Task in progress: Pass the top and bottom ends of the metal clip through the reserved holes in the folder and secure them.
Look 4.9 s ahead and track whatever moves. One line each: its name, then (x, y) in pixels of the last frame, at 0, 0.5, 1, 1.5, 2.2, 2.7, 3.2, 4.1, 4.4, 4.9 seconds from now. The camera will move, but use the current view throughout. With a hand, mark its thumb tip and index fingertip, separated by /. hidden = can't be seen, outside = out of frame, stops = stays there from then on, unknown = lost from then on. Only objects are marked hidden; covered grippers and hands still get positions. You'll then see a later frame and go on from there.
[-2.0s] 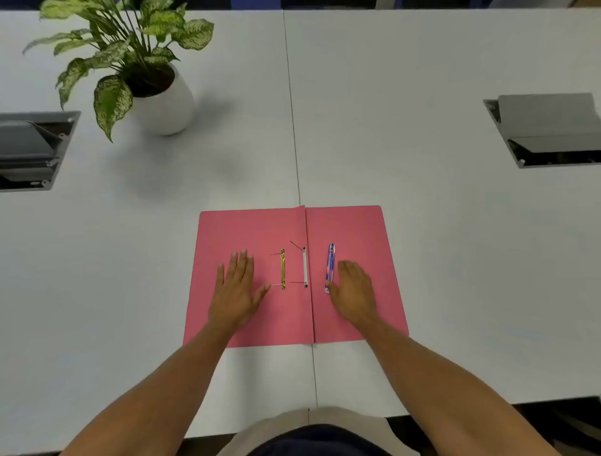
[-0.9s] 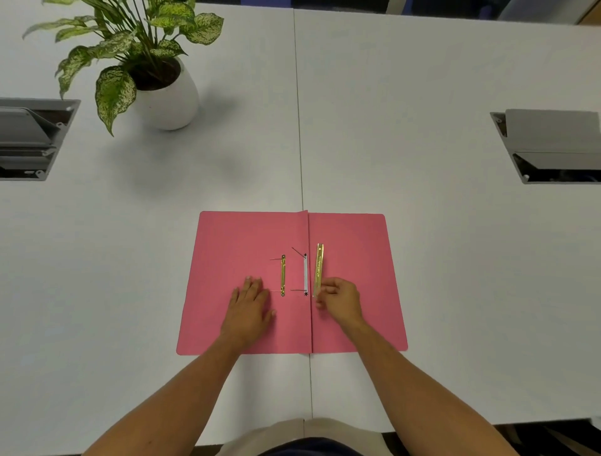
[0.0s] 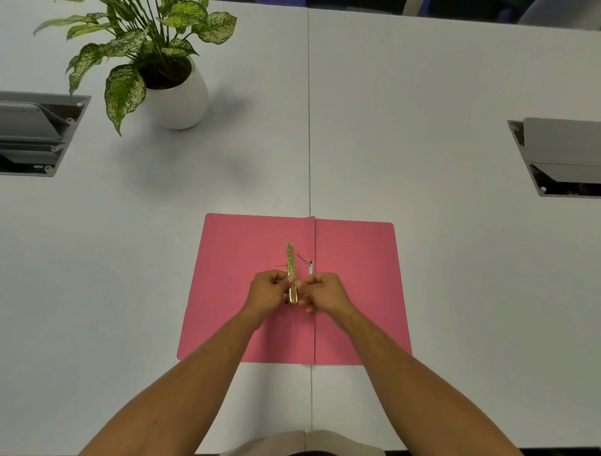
gold metal clip bar: (291, 273) (297, 273) (300, 276) (302, 278) (304, 275) (305, 275) (306, 274) (310, 277) (311, 281) (311, 284)
left hand: (291, 279)/(294, 284) (295, 278)/(298, 287) (298, 280)/(301, 287) (301, 282)/(306, 287) (292, 285)/(301, 287) (301, 301)/(305, 297) (298, 297)/(303, 304) (305, 298)/(311, 300) (303, 291)/(308, 282) (308, 296)/(314, 281)
right hand: (298, 286)/(298, 288) (310, 265)/(300, 255) (312, 270)/(299, 260) (307, 276)/(306, 271) (306, 292)/(306, 282) (310, 292)/(309, 282) (310, 291)/(309, 282) (314, 294)/(312, 285) (318, 299)/(314, 290) (312, 299)/(314, 290)

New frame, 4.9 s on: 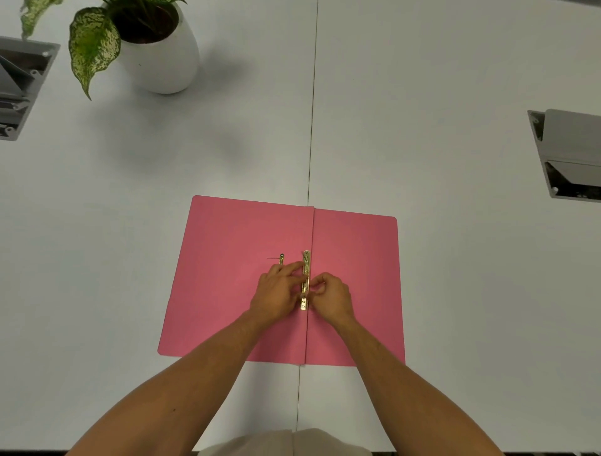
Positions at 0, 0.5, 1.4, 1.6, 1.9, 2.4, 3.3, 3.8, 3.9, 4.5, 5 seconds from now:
gold metal clip bar: (305, 280) (302, 266) (302, 255) (303, 251) (304, 252) (304, 253) (310, 275) stops
right hand: (305, 296)/(308, 287) (315, 264)/(313, 257) (303, 252)/(306, 251) (304, 251)/(308, 254) (305, 252)/(311, 254) (309, 255)/(308, 256) (309, 308)/(305, 311) (306, 308)/(302, 308) (307, 309)/(303, 308) (310, 313)/(307, 319) (304, 318)/(304, 319)

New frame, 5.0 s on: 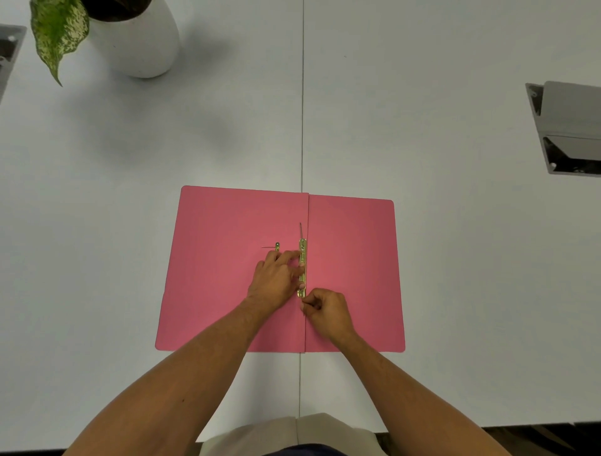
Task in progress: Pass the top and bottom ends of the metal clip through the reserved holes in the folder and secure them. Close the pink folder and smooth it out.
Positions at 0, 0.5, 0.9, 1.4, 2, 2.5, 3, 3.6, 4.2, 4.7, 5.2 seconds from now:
gold metal clip bar: (302, 268) (304, 268) (318, 291) (318, 291) (318, 291) (318, 291) hidden hidden hidden hidden hidden
pink folder: (285, 269) (285, 269) (285, 269) (288, 271) (311, 265) (297, 263) (321, 254) (320, 263) (305, 263) (277, 232) (247, 179)
left hand: (301, 282)/(302, 270) (304, 284)/(303, 268) (276, 271)/(268, 249) (229, 266)/(175, 255) (218, 244)/(202, 247) (216, 182)/(236, 225) (292, 251)/(289, 256) (274, 276)/(263, 271) (252, 276)/(250, 257) (219, 242)/(213, 222) (197, 190)/(183, 161)
right hand: (302, 306)/(302, 307) (302, 305)/(303, 303) (302, 295)/(309, 281) (305, 297)/(309, 276) (339, 286)/(332, 272) (310, 288)/(297, 266) (404, 234)/(363, 230) (356, 269)/(364, 248) (342, 282)/(353, 259) (319, 254)/(322, 236) (288, 184)/(304, 164)

